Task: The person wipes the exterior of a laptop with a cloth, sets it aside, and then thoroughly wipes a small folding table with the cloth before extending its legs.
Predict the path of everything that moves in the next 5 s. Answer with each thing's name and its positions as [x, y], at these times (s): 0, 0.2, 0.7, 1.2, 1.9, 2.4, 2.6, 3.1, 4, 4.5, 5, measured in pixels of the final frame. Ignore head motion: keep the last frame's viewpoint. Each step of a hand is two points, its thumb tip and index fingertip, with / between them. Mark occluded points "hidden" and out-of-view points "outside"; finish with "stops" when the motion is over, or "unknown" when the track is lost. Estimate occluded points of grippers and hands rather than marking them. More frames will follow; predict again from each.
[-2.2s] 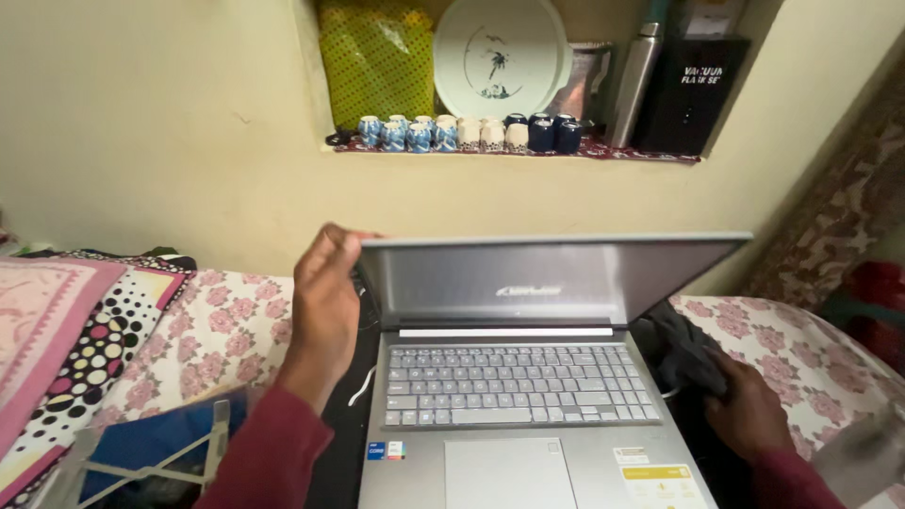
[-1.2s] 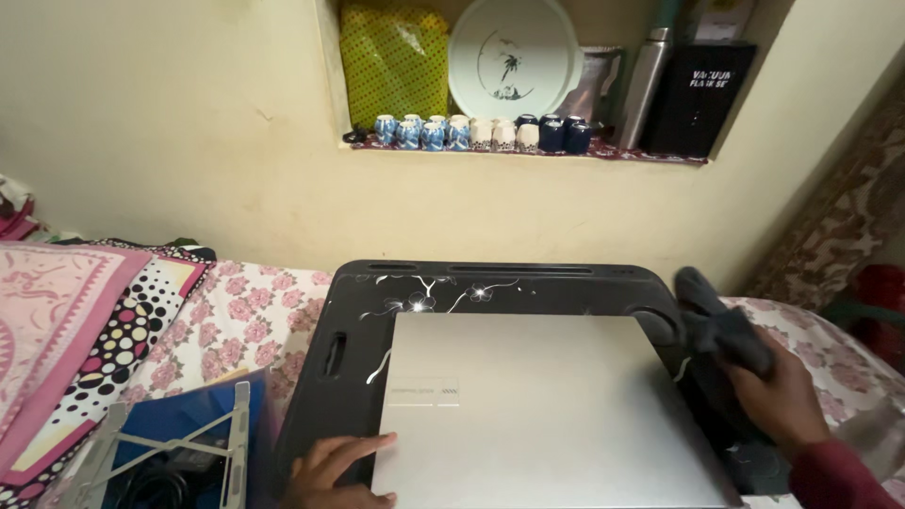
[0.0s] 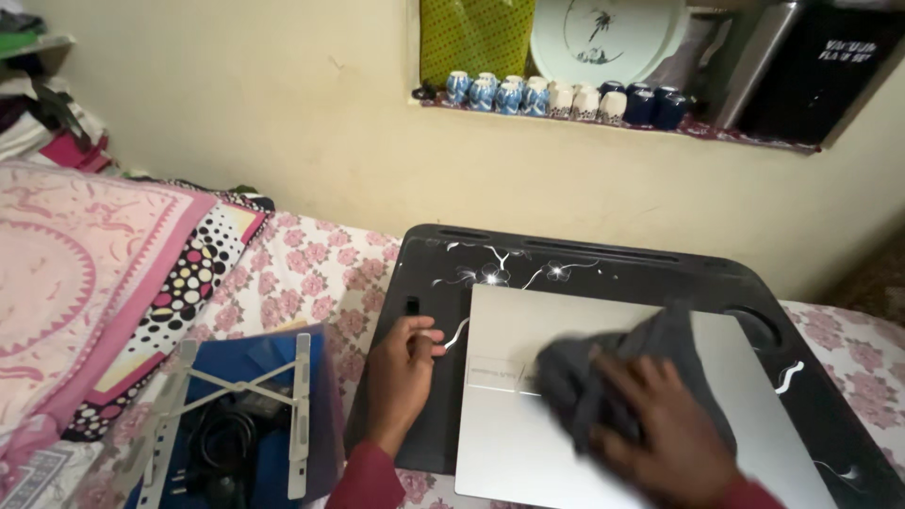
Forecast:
dark grey cloth: [629, 382] [529, 372] [541, 364] outside outside [702, 335] [568, 306] [649, 298] [506, 318] [511, 442] [793, 437]
left hand: [420, 333]/[430, 322] [408, 324]/[420, 315] [369, 316]/[391, 302] [460, 359]/[448, 326] [483, 385]/[467, 327] [471, 371]/[454, 316] [455, 355]/[437, 307] [470, 373]/[443, 307] [385, 325]/[379, 288] [361, 324]/[376, 289] [447, 343]/[420, 296]
right hand: [589, 436]/[589, 346] [496, 448]/[489, 378] [476, 423]/[462, 363] [721, 453]/[744, 424] outside/[644, 433] [617, 328]/[660, 311] [497, 313]/[523, 286] [598, 312]/[624, 265] [468, 369]/[461, 329] outside/[449, 464] [749, 446]/[771, 385]

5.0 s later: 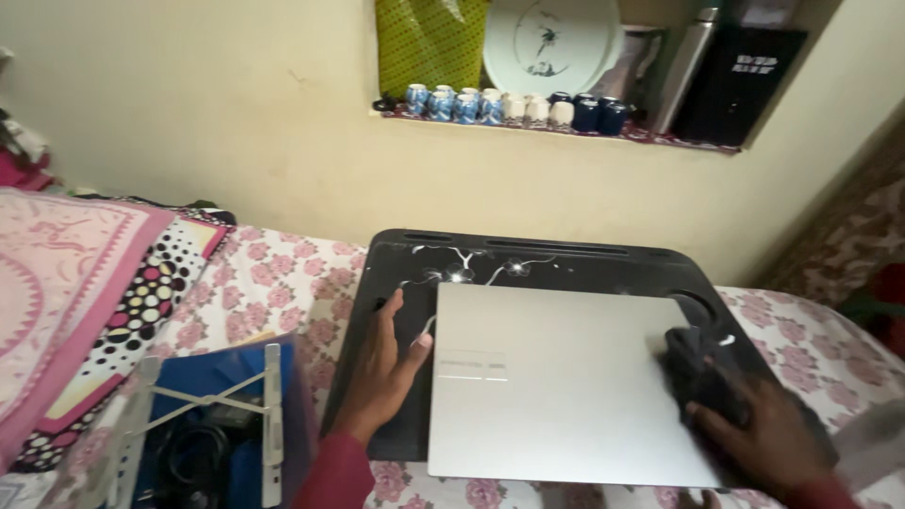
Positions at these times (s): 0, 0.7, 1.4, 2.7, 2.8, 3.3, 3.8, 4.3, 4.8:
silver laptop: [573, 379] [573, 379] [573, 379] [578, 373] [570, 382] [629, 376] outside outside outside
dark grey cloth: [721, 389] [555, 421] [632, 306] [789, 384] stops
left hand: [424, 333]/[396, 292] [402, 334]/[399, 305] [456, 379]/[426, 306] [464, 376]/[432, 343] [463, 361]/[435, 344] [479, 341]/[480, 326] [815, 419]/[802, 386] outside outside
right hand: [696, 415]/[713, 360] [534, 482]/[488, 425] [556, 303]/[589, 297] [721, 398]/[725, 388] [699, 392]/[700, 396] [790, 410]/[790, 410] outside outside outside

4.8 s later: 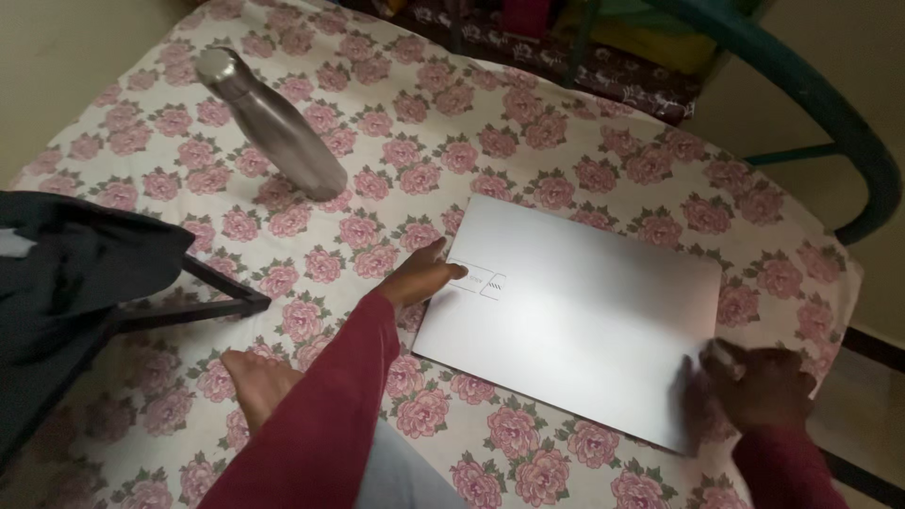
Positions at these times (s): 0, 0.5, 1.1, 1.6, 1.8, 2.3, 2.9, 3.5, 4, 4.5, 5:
silver laptop: [577, 320] [514, 299] stops
dark grey cloth: [88, 254] [88, 254] [88, 254] [52, 298] outside outside outside outside outside outside outside
left hand: [464, 273]/[445, 238] [476, 277]/[483, 189] outside outside outside outside outside outside outside outside outside
right hand: [701, 357]/[723, 341] [582, 283]/[624, 210] [72, 335]/outside [73, 277]/[36, 242] outside outside outside outside outside outside outside

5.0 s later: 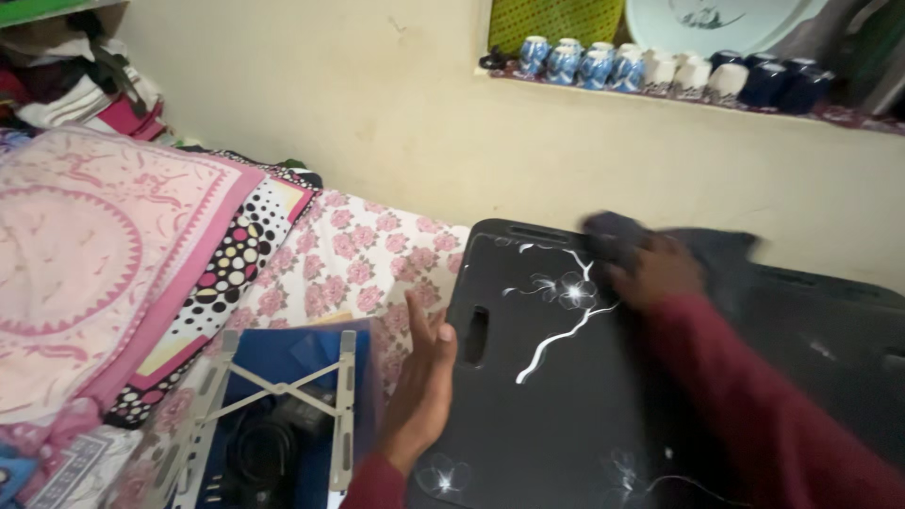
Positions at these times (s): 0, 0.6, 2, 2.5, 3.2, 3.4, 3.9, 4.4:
dark grey cloth: [672, 262] [521, 337] outside outside [721, 488] outside outside outside
left hand: [443, 326]/[404, 291] [321, 347]/[396, 312] [334, 381]/[443, 356] [412, 367]/[423, 357] [474, 383]/[454, 351] [439, 364]/[411, 354] [430, 367]/[394, 369] [444, 382]/[396, 363]
right hand: [610, 271]/[632, 252] [487, 402]/[465, 350] outside outside outside outside outside outside

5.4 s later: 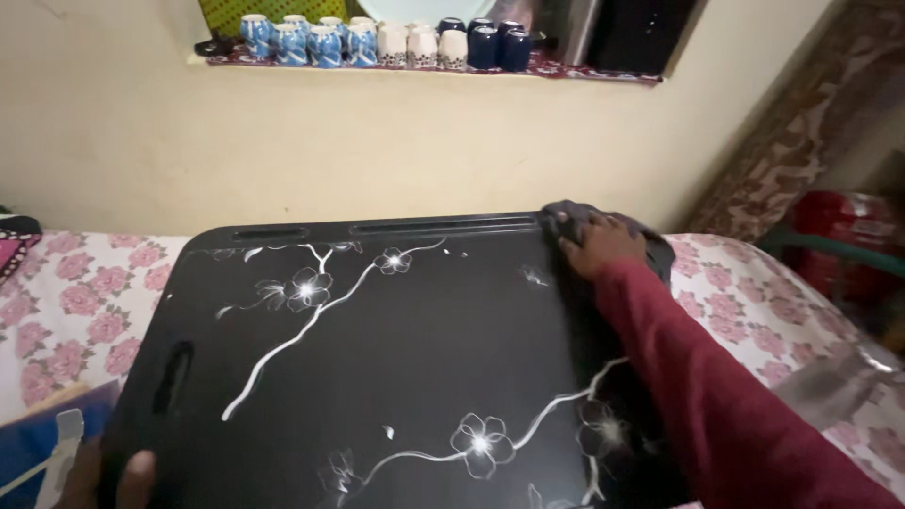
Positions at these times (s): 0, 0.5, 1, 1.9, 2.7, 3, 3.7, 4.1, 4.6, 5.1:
dark grey cloth: [608, 238] [433, 219] [595, 247] [330, 272] [447, 353] [583, 384] [306, 244] [451, 257] [613, 314] [620, 320]
left hand: [145, 452]/[118, 423] [138, 433]/[92, 426] [210, 454]/[149, 403] [185, 338]/[152, 322] [179, 354]/[156, 327] [180, 353]/[156, 325] [180, 351]/[150, 321] [164, 361]/[138, 329] [161, 367]/[142, 335] [172, 369]/[152, 338]
right hand: [557, 242]/[576, 229] [386, 258]/[391, 222] [548, 259]/[561, 223] [267, 323]/[264, 276] [386, 403]/[381, 338] [532, 434]/[530, 362] [231, 279]/[240, 237] [372, 289]/[395, 224] [548, 337]/[587, 272] [550, 345]/[586, 279]

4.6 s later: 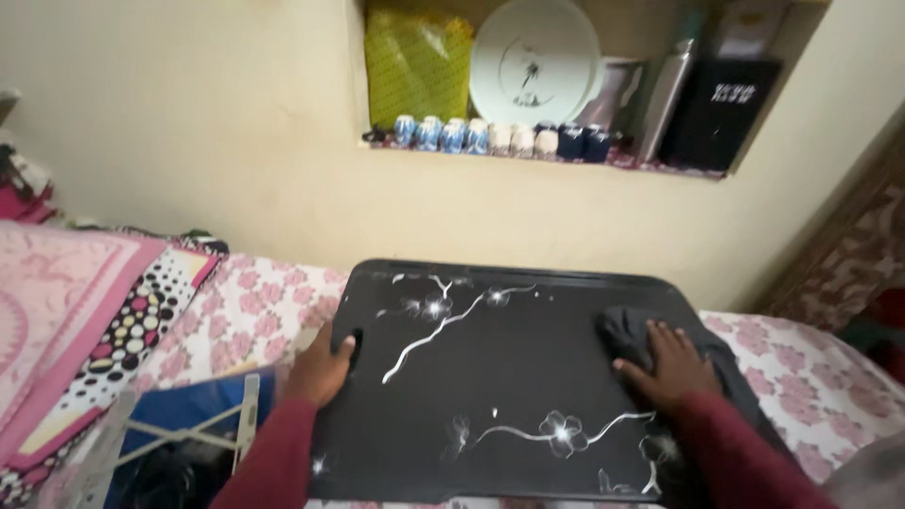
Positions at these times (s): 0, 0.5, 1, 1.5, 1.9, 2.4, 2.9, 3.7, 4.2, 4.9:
dark grey cloth: [676, 356] [682, 362] [641, 312] [454, 289] [633, 303] [517, 278] [579, 280] [612, 286] [591, 282] [527, 285]
left hand: [351, 340]/[336, 319] [355, 343]/[341, 322] [359, 340]/[340, 315] [351, 330]/[343, 315] [353, 327]/[342, 312] [362, 326]/[341, 311] stops
right hand: [619, 367]/[655, 321] [621, 374]/[655, 327] [572, 309]/[597, 276] [412, 309]/[420, 272] [587, 313]/[602, 277] [477, 278]/[488, 254] [550, 286]/[562, 258] [570, 290]/[588, 263] [538, 286]/[556, 261] [546, 266]/[535, 265]

